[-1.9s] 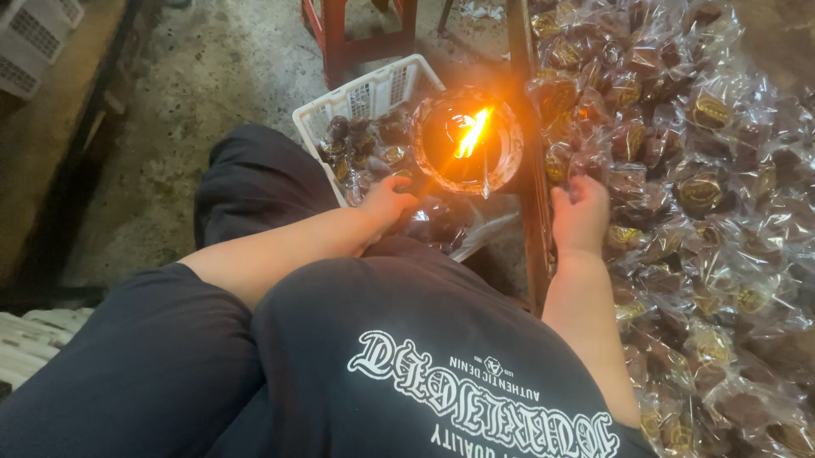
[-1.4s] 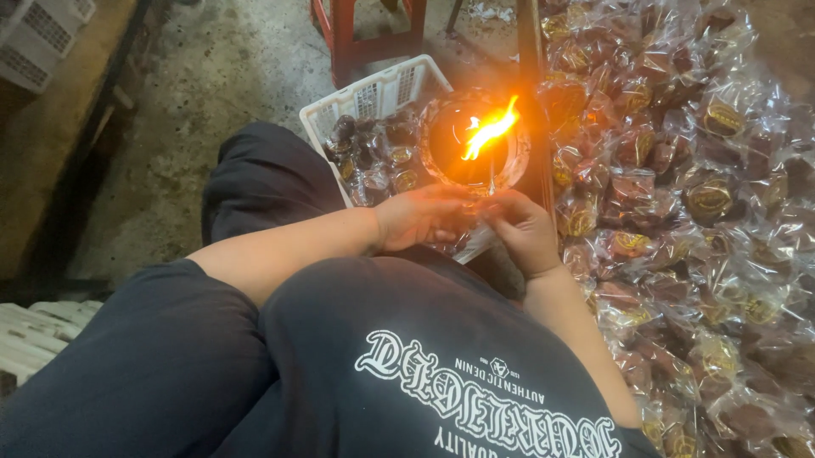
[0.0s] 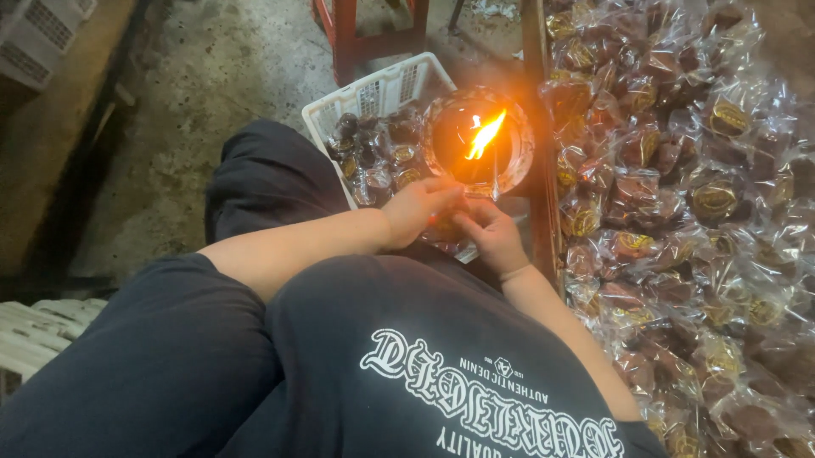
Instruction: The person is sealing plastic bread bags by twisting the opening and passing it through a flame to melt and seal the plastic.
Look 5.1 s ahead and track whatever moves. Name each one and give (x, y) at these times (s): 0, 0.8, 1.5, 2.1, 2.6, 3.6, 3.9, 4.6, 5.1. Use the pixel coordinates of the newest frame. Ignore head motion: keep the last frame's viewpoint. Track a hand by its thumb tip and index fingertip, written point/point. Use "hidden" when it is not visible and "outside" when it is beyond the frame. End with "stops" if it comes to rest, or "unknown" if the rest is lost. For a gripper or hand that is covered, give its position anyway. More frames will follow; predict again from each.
bread in clear plastic bag: (447, 221) (470, 209) hidden hidden hidden hidden hidden hidden hidden
bread in clear plastic bag: (581, 219) (581, 219) (581, 219) (592, 203) (623, 190) (445, 225) (462, 195) (467, 222) hidden
left hand: (467, 191)/(463, 189) (459, 220)/(460, 202) (446, 218)/(446, 200) (445, 219)/(446, 205) (452, 211)/(458, 197) (460, 196)/(458, 193) (462, 206)/(448, 181) (443, 227)/(462, 215) (444, 219)/(448, 203)
right hand: (456, 213)/(460, 208) (488, 195)/(485, 209) (556, 201)/(566, 194) (555, 199)/(581, 202) (608, 200)/(689, 192) (454, 216)/(455, 212) (484, 190)/(482, 187) (470, 213)/(479, 194) (555, 192)/(578, 188)

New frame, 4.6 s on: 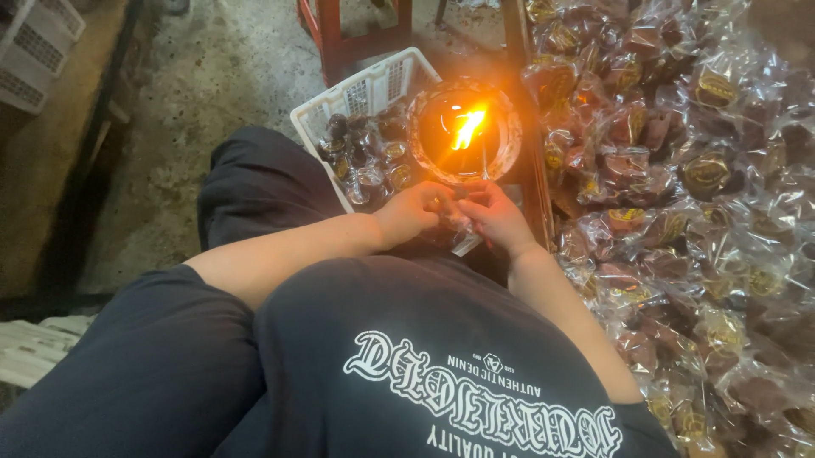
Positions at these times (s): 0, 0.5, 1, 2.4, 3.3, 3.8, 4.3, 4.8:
bread in clear plastic bag: (588, 186) (588, 186) (590, 171) (465, 197) (453, 215) (448, 218) (443, 210) (444, 200)
left hand: (436, 220)/(455, 207) (437, 212)/(441, 196) (437, 213)/(441, 203) (458, 224)/(452, 180) (455, 196)/(453, 191) (448, 182)/(448, 181) (446, 176)/(444, 175) (440, 167)/(440, 166)
right hand: (463, 204)/(470, 185) (548, 178)/(572, 173) (576, 158)/(601, 155) (470, 201)/(482, 157) (465, 190)/(467, 193) (455, 199)/(447, 200) (454, 196)/(450, 193) (458, 196)/(452, 184)

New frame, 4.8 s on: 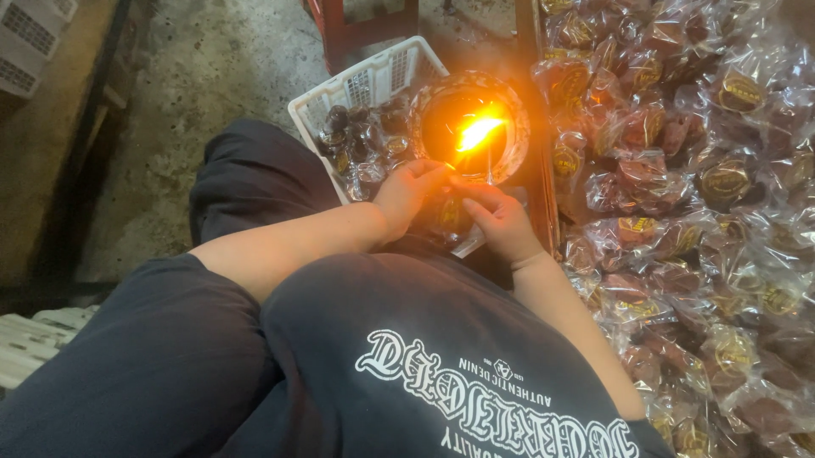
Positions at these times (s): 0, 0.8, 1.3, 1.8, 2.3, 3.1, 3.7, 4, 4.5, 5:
bread in clear plastic bag: (444, 210) (466, 200) hidden hidden hidden hidden hidden hidden hidden hidden
bread in clear plastic bag: (568, 153) (568, 153) (568, 153) (568, 153) (583, 151) (439, 227) (446, 228) (442, 212) (459, 193) (455, 214)
left hand: (443, 170)/(443, 167) (453, 217)/(464, 188) (436, 225)/(437, 201) (436, 221)/(434, 206) (449, 218)/(447, 206) (456, 224)/(453, 205) (464, 202)/(465, 198) (448, 172)/(448, 172) (452, 180)/(446, 185) (453, 226)/(458, 199)
right hand: (460, 201)/(455, 188) (464, 204)/(482, 183) (538, 172)/(553, 167) (543, 167)/(555, 159) (582, 165)/(597, 155) (446, 215)/(448, 212) (467, 193)/(469, 193) (451, 198)/(447, 194) (473, 179)/(470, 176) (462, 189)/(468, 195)

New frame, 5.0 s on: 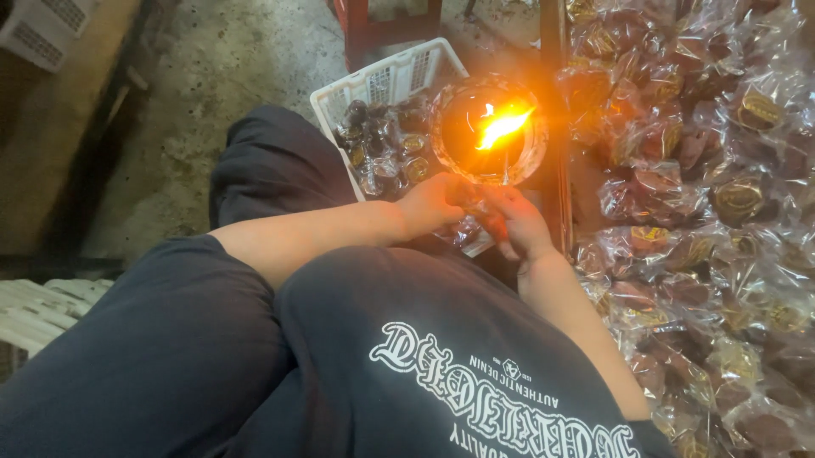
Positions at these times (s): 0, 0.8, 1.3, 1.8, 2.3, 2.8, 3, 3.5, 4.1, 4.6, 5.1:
bread in clear plastic bag: hidden hidden hidden hidden hidden hidden hidden hidden hidden (617, 270) (627, 241)
white plastic basket: (410, 136) (410, 136) (410, 136) (410, 136) (410, 136) (410, 136) (410, 136) (410, 136) (410, 153) stops
left hand: (469, 222)/(474, 196) (369, 137)/(353, 136) (382, 154)/(370, 144) (390, 119)/(381, 141) (375, 129)/(392, 147) (418, 157)/(431, 134) (417, 170)/(435, 158) (398, 185)/(424, 179) (370, 234)/(399, 229) (438, 190)/(452, 189) (399, 190)/(402, 189)
right hand: (480, 185)/(485, 192) (464, 213)/(460, 201) (558, 215)/(577, 192) (553, 251)/(584, 225) (555, 260)/(586, 234) (553, 257)/(585, 233) (552, 260)/(585, 235) (555, 250)/(586, 225) (553, 248)/(584, 224) (557, 248)/(595, 226) (620, 239)/(634, 232)

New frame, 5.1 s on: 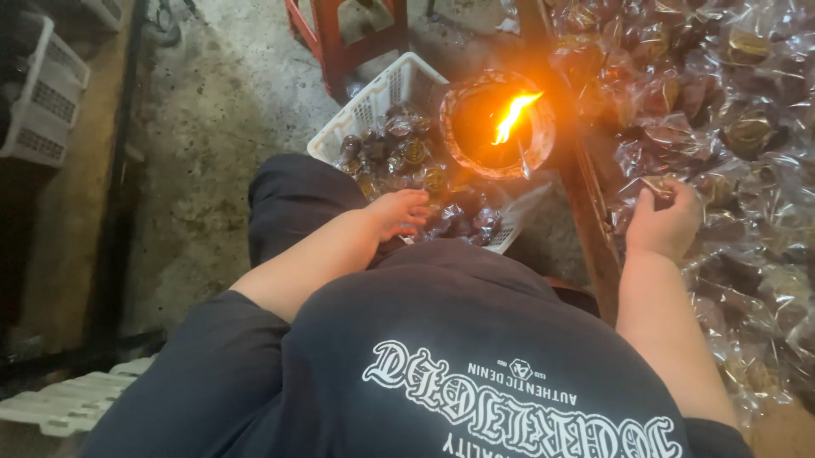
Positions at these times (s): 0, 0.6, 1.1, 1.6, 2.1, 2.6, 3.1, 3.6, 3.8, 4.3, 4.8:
bread in clear plastic bag: (657, 193) (460, 211) (459, 201) (457, 212) (451, 210) (488, 184) (470, 221) hidden hidden hidden hidden
bread in clear plastic bag: hidden hidden hidden hidden hidden hidden hidden hidden (681, 223) (688, 193) (680, 199)
left hand: (426, 197)/(426, 196) (452, 220)/(462, 198) (454, 200)/(459, 172) (453, 201)/(451, 189) (450, 173)/(450, 176) (452, 181)/(452, 176) (453, 223)/(466, 208) (445, 225)/(448, 209) (440, 215)/(438, 206) (423, 204)/(425, 203) (418, 198)/(419, 197)
right hand: (650, 193)/(662, 184) (486, 204)/(502, 175) (462, 192)/(469, 184) (464, 196)/(466, 192) (455, 196)/(456, 199) (489, 168)/(495, 176) (470, 207)/(476, 198) (524, 209)/(527, 215) (508, 220)/(506, 212) (670, 199)/(712, 182) (661, 201)/(700, 182)

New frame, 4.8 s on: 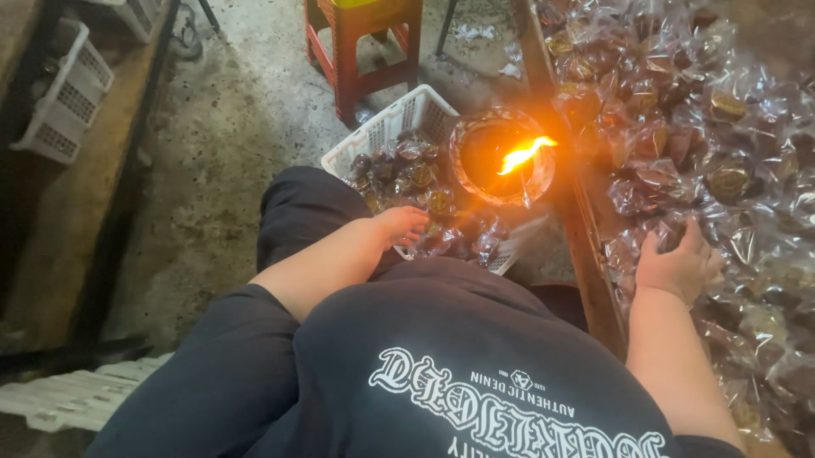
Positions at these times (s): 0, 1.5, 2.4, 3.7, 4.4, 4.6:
bread in clear plastic bag: (671, 234) (506, 206) (508, 228) (513, 209) (515, 235) hidden
left hand: (426, 218)/(426, 218) (509, 211)/(499, 187) (507, 214)/(507, 211) (517, 201)/(504, 205) (509, 238)/(516, 218) (488, 241)/(487, 203)
right hand: (655, 234)/(689, 220) (516, 216)/(513, 208) (558, 194)/(530, 201) (528, 213)/(526, 193) (519, 216)/(518, 202) (592, 186)/(614, 167)

